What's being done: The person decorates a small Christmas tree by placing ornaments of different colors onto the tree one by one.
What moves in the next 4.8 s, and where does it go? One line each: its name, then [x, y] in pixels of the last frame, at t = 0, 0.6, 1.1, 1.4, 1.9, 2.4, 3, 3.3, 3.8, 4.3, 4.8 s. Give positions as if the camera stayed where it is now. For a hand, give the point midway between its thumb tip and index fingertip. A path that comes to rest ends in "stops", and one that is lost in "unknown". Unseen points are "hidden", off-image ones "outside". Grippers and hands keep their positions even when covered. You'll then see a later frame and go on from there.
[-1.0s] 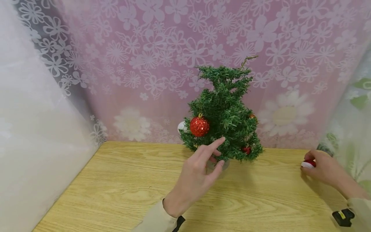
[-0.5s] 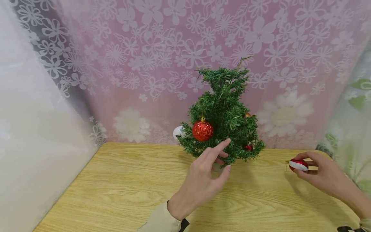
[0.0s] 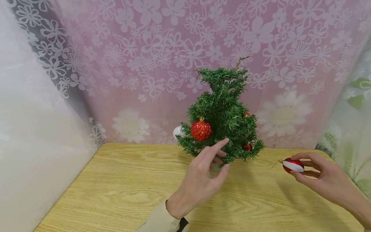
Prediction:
red and white ball ornament: [293, 166] [292, 167] [287, 171] [283, 173] [275, 178] [264, 185] [248, 191] [247, 192] [250, 192] [251, 193] [253, 194]
left hand: [232, 153] [231, 153] [228, 152] [226, 156] [221, 167] [226, 181] [234, 192] [232, 191] [225, 187] [226, 188] [228, 190]
right hand: [294, 166] [294, 167] [290, 173] [287, 175] [280, 181] [268, 190] [251, 195] [250, 197] [250, 195] [246, 186] [241, 192]

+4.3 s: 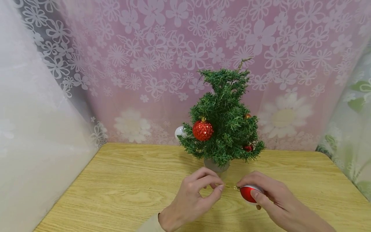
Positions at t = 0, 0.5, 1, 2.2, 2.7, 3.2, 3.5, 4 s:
red and white ball ornament: [252, 193] [254, 194] [252, 194] [230, 168] [229, 160] [229, 165] [228, 170] hidden
left hand: [227, 188] [229, 190] [230, 188] [227, 151] [226, 141] [227, 144] [227, 147] unknown
right hand: [248, 186] [243, 192] [237, 191] [237, 151] [234, 140] [233, 146] [232, 152] unknown

